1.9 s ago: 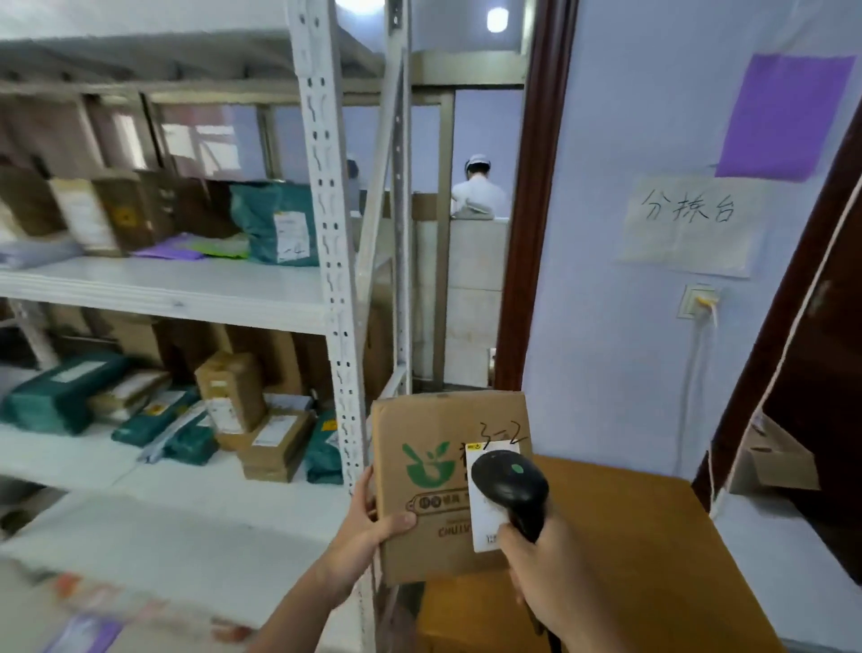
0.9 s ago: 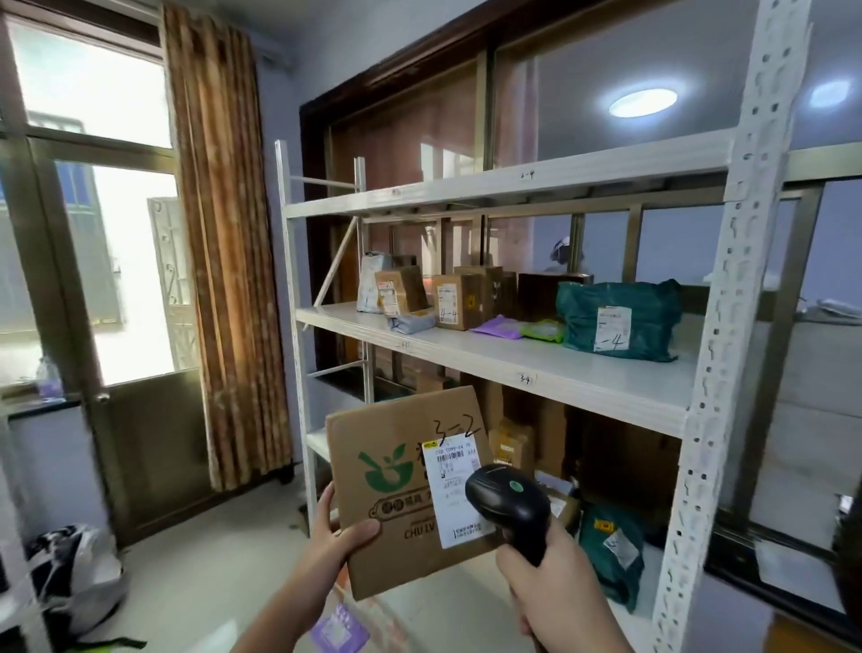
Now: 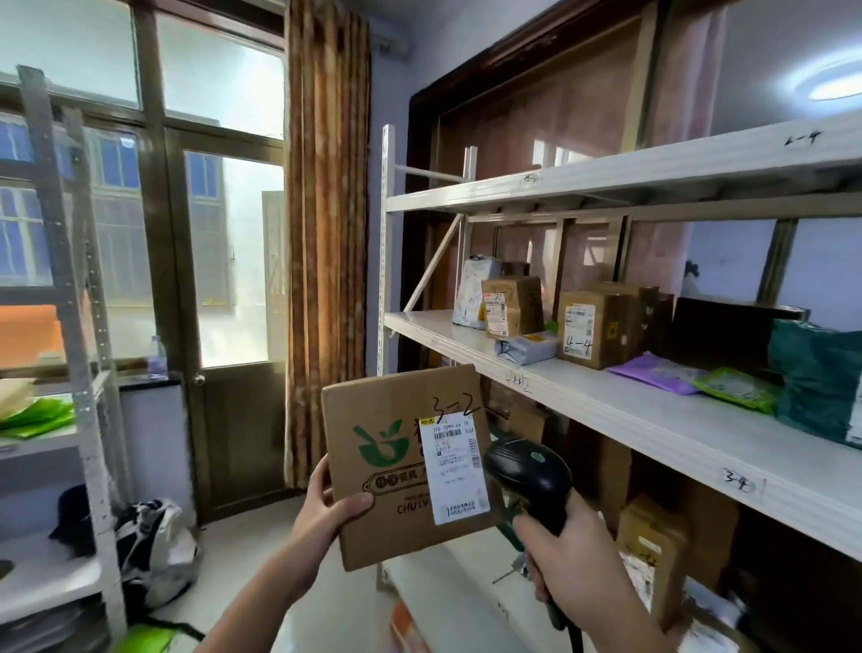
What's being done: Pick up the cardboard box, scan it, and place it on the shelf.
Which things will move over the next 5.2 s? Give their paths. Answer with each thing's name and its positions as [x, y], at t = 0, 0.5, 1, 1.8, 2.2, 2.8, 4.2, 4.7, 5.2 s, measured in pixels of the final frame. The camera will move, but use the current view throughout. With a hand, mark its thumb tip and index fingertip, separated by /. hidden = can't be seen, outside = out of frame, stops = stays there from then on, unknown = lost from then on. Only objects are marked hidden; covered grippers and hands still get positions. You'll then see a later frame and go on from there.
cardboard box with green logo: [409, 466] [351, 386] [368, 334] [398, 290] [424, 294] [441, 297] stops
black barcode scanner: [539, 485] [415, 389] [407, 339] [409, 318] [425, 312] [420, 314] [419, 307] [409, 311] [391, 323]
left hand: [378, 509]/[338, 453] [327, 411]/[309, 384] [349, 352]/[338, 335] [381, 301]/[385, 288] [404, 302]/[415, 289] [418, 306]/[436, 293] [420, 296]/[448, 291] [424, 300]/[433, 294] [407, 321]/[415, 313]
right hand: [516, 516]/[523, 494] [398, 406]/[399, 399] [395, 353]/[395, 349] [398, 329]/[399, 327] [413, 322]/[415, 319] [410, 322]/[413, 321] [412, 316]/[413, 312] [401, 321]/[402, 319] [383, 333]/[383, 331]

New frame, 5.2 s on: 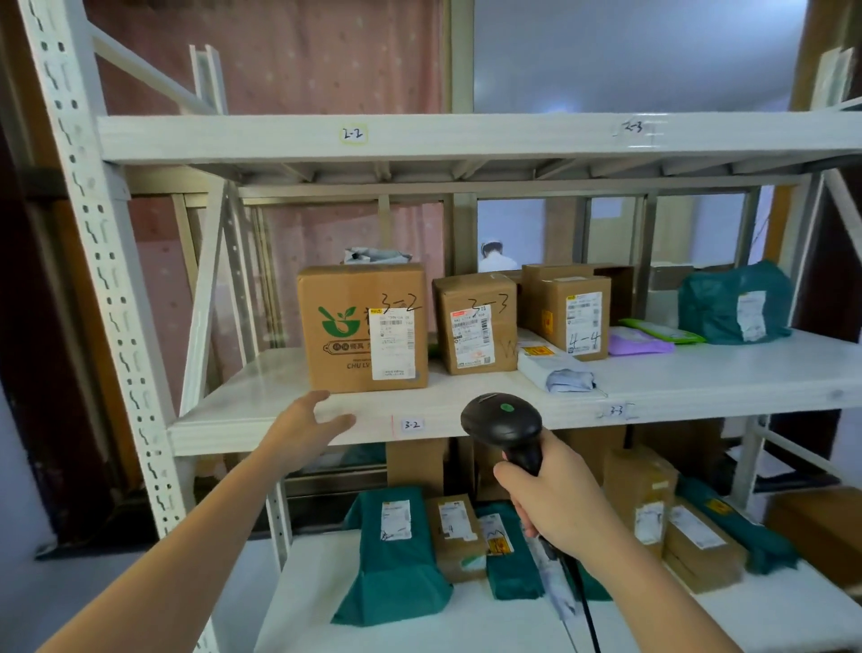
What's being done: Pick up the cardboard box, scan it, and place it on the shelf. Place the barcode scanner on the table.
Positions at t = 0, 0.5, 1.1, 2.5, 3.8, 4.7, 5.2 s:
black barcode scanner: [512, 435] [833, 529] outside outside outside outside outside
left hand: [355, 414]/[328, 391] [554, 492]/[514, 458] outside/[835, 496] outside outside outside outside
right hand: [501, 468]/[505, 464] [805, 570]/[819, 557] outside outside outside outside outside

